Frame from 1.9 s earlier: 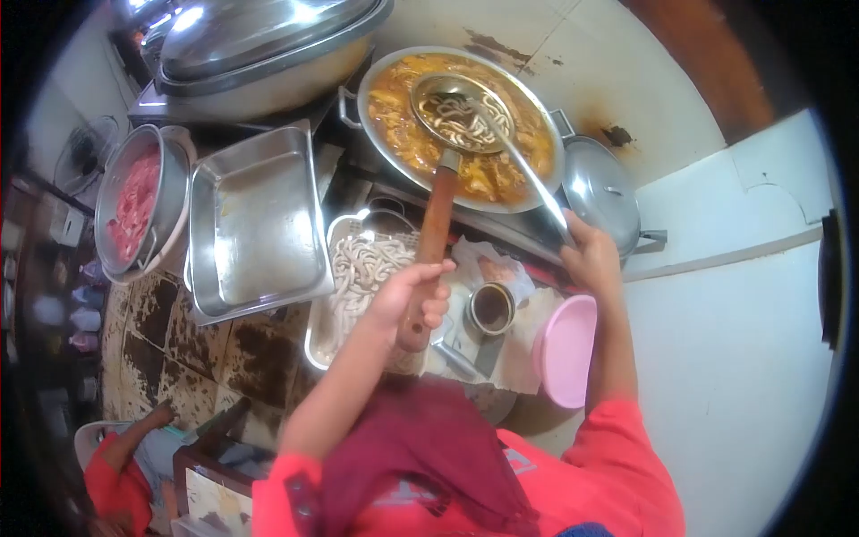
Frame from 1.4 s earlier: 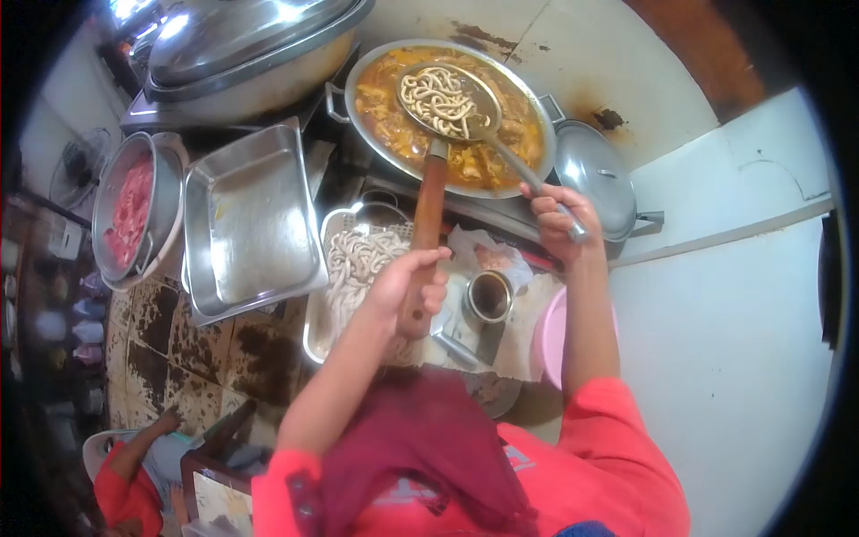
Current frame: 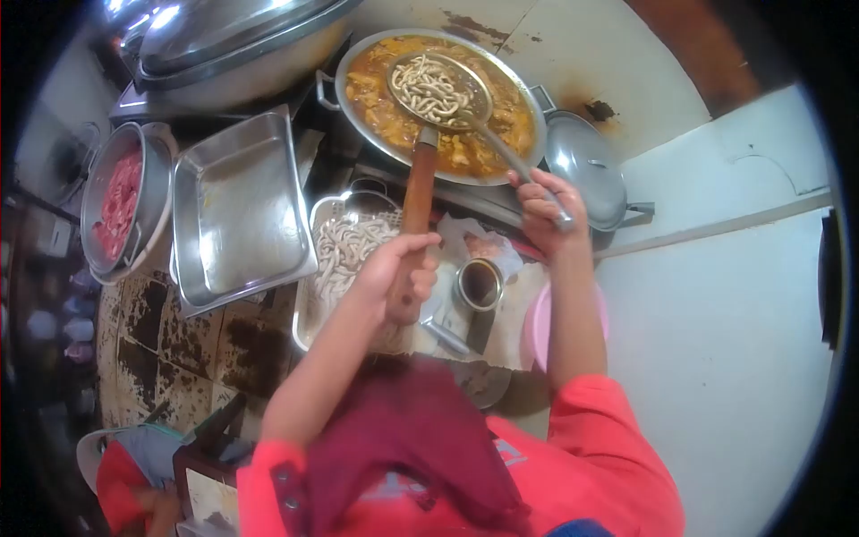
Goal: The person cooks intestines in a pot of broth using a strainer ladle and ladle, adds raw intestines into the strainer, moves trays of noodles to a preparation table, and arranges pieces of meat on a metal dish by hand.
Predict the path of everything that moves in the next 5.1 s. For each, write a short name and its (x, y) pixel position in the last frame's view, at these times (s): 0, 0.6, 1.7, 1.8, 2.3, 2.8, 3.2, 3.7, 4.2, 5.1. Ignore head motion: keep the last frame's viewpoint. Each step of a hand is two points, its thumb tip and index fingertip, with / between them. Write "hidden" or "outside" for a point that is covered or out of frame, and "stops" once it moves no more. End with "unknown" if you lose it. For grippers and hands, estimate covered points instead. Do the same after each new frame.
long steel ladle: (507, 156) (518, 133) (486, 152) (490, 152) (526, 132) (494, 152) (521, 137) (518, 133) (517, 161) (491, 142)
right hand: (537, 173)/(520, 177) (542, 223)/(545, 233) (492, 209)/(490, 214) (510, 184)/(498, 188) (541, 203)/(541, 207) (523, 174)/(506, 176) (549, 195)/(544, 200) (574, 220)/(568, 188) (560, 267)/(552, 243) (528, 237)/(528, 219)

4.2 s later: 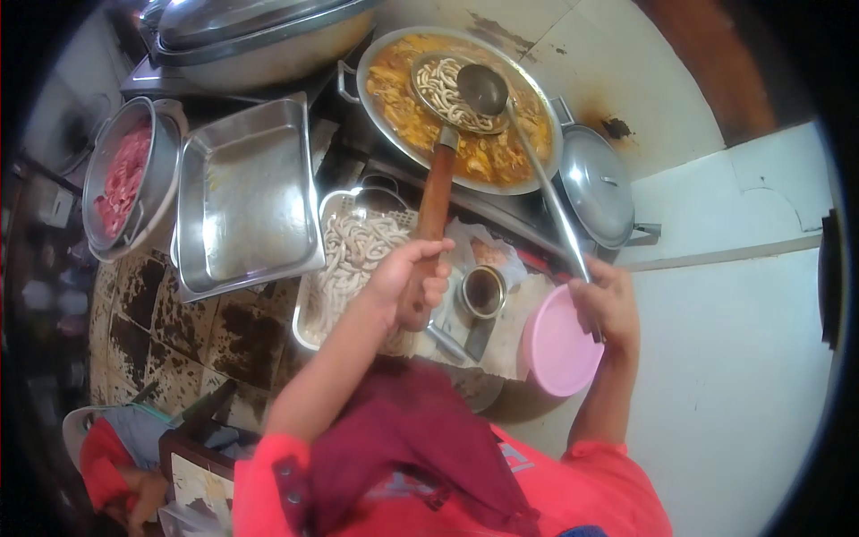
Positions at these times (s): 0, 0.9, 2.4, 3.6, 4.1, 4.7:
wire strainer with wooden handle: (444, 152) (448, 149) (419, 157) (488, 165) (500, 164) (484, 167)
long steel ladle: (540, 175) (514, 152) (545, 115) (542, 159) (544, 150) (570, 160)
batch of cooked intestines: (447, 95) (460, 91) (444, 103) (509, 104) (515, 103) (500, 100)
left hand: (433, 244)/(449, 245) (433, 247)/(450, 247) (421, 252)/(428, 257) (466, 274)/(477, 268) (482, 271)/(490, 266) (474, 269)/(481, 262)
right hand: (573, 285)/(566, 260) (542, 251)/(543, 234) (527, 230)/(534, 230) (530, 221)/(536, 221) (552, 228)/(557, 225) (588, 216)/(581, 230)

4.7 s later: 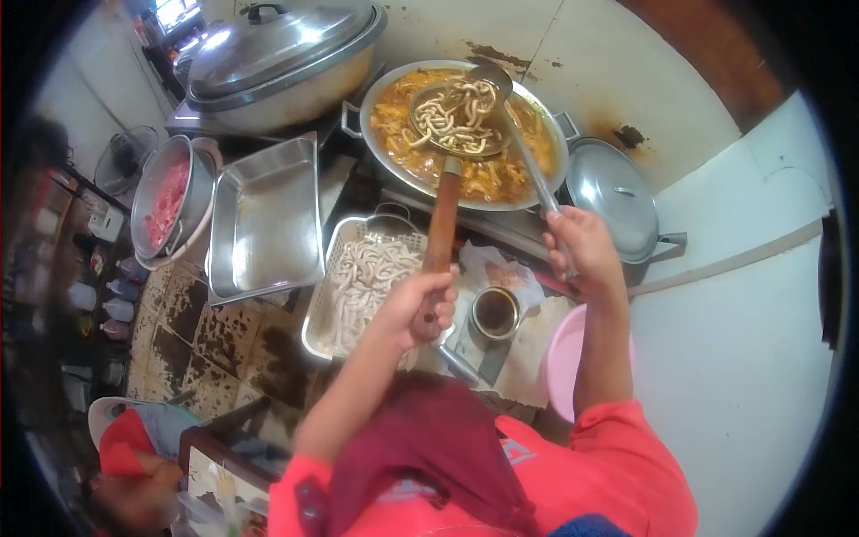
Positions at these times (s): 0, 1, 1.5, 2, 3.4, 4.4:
wire strainer with wooden handle: (450, 180) (449, 176) (449, 177) (451, 177) (453, 186) (479, 161)
long steel ladle: (526, 158) (494, 181) (480, 190) (519, 155) (535, 174) (536, 199)
batch of cooked intestines: (455, 115) (478, 114) (480, 116) (469, 113) (462, 120) (486, 80)
left hand: (446, 276)/(456, 271) (441, 278)/(451, 272) (442, 277)/(453, 273) (442, 278)/(454, 272) (443, 308)/(451, 292) (474, 321)/(472, 311)
right hand: (553, 213)/(550, 229) (528, 268)/(530, 248) (505, 279)/(497, 269) (535, 237)/(541, 224) (544, 225)/(537, 232) (446, 229)/(447, 235)

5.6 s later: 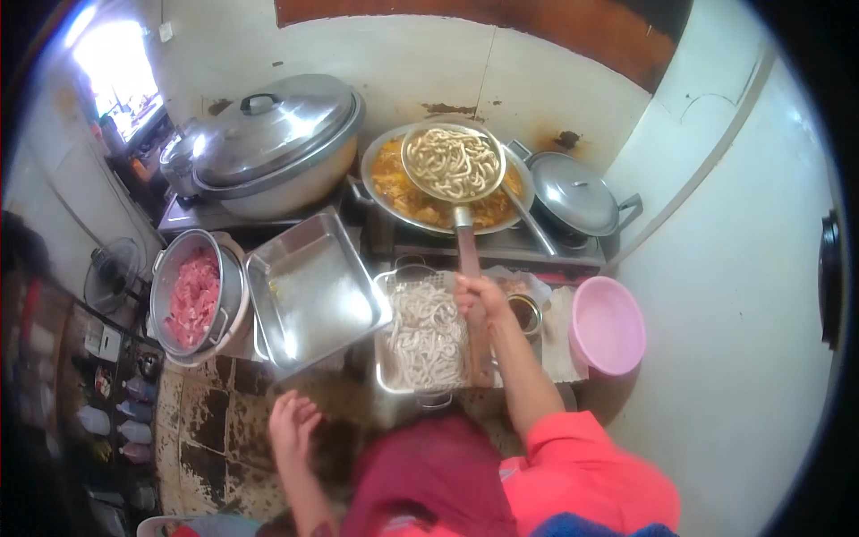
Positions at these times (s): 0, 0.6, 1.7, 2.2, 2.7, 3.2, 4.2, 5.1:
wire strainer with wooden handle: (464, 228) (445, 265) (451, 236) (483, 210) stops
batch of cooked intestines: (454, 162) (404, 186) (304, 304) stops
handful of raw intestines: hidden hidden hidden hidden hidden (413, 315) (475, 139) (458, 170)
left hand: (292, 401)/(294, 393) (291, 356)/(294, 353) (293, 372)/(299, 370) (394, 385)/(383, 383) (402, 373)/(384, 364) (402, 378)/(386, 370) (363, 407)/(362, 404) (386, 484)/(392, 487)
right hand: (462, 277)/(462, 282) (461, 343)/(459, 342) (453, 332)/(456, 322) (510, 238)/(489, 247) (421, 358)/(392, 316) (404, 323)/(398, 314) (485, 94)/(475, 84) (467, 138)/(472, 133)

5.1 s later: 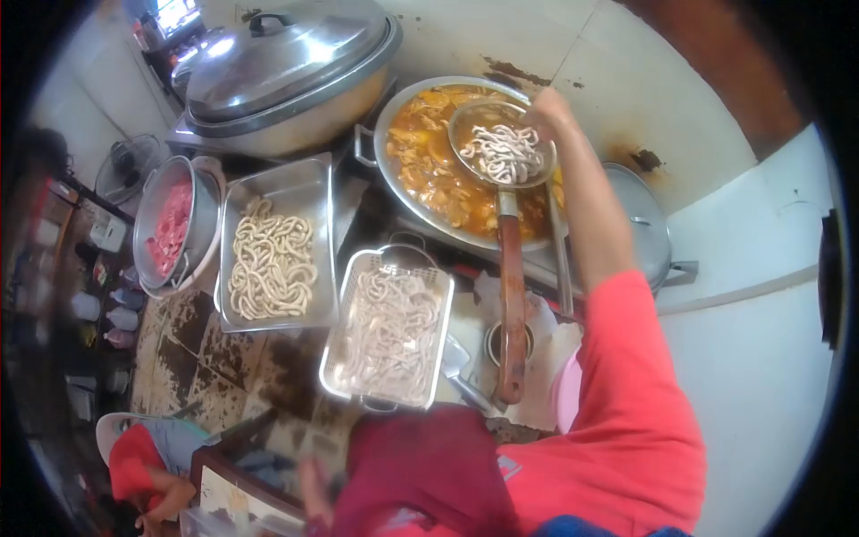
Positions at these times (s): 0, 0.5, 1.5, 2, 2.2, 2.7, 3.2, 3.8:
long steel ladle: (558, 242) (558, 242) (558, 242) (558, 242) (558, 242) (558, 242) (563, 235) (583, 211)
perforated steel tray of raw intestines: (389, 329) (389, 329) (389, 332) (391, 328) (390, 327) (386, 313) stops
handful of raw intestines: hidden hidden (379, 321) (527, 125) (531, 114) (522, 161) (522, 161) hidden
left hand: (311, 457)/(315, 462) (309, 391)/(314, 381) (336, 385)/(337, 369) (346, 389)/(348, 371) (347, 392)/(346, 368) (355, 382)/(354, 363) (432, 377)/(430, 364) (508, 333)/(516, 318)
right hand: (522, 118)/(531, 114) (379, 355)/(392, 306) (386, 334)/(386, 314) (543, 118)/(542, 86) (532, 110)/(537, 92) (554, 164)/(555, 149) (585, 271)/(565, 272) (585, 286)/(593, 282)

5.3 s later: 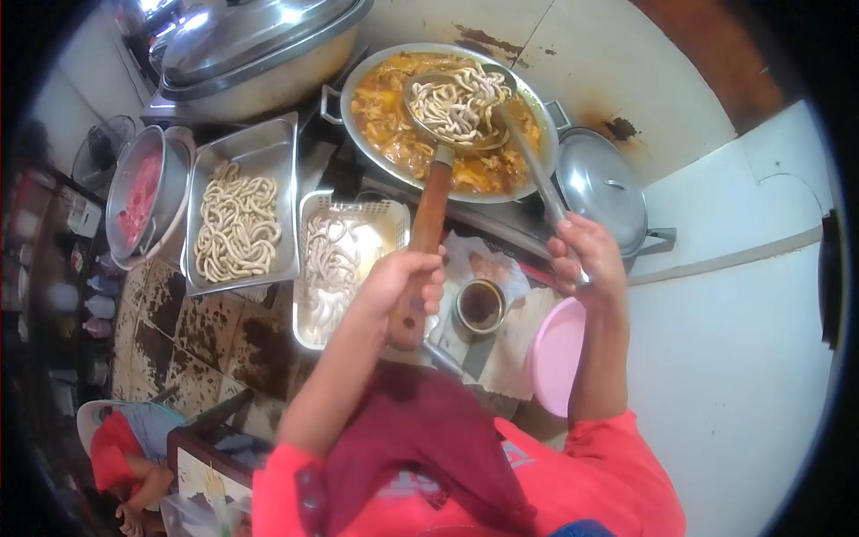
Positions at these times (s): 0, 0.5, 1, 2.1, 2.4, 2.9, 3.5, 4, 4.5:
long steel ladle: (533, 168) (522, 157) (527, 172) (524, 147) (510, 174) (548, 141) (516, 179) (533, 151) (515, 157)
right hand: (565, 223)/(555, 221) (536, 235)/(543, 221) (566, 216)/(551, 218) (553, 228)/(559, 209) (550, 204)/(530, 205) (565, 233)/(568, 227) (559, 209)/(540, 211) (561, 229)/(557, 230) (597, 248)/(586, 206)

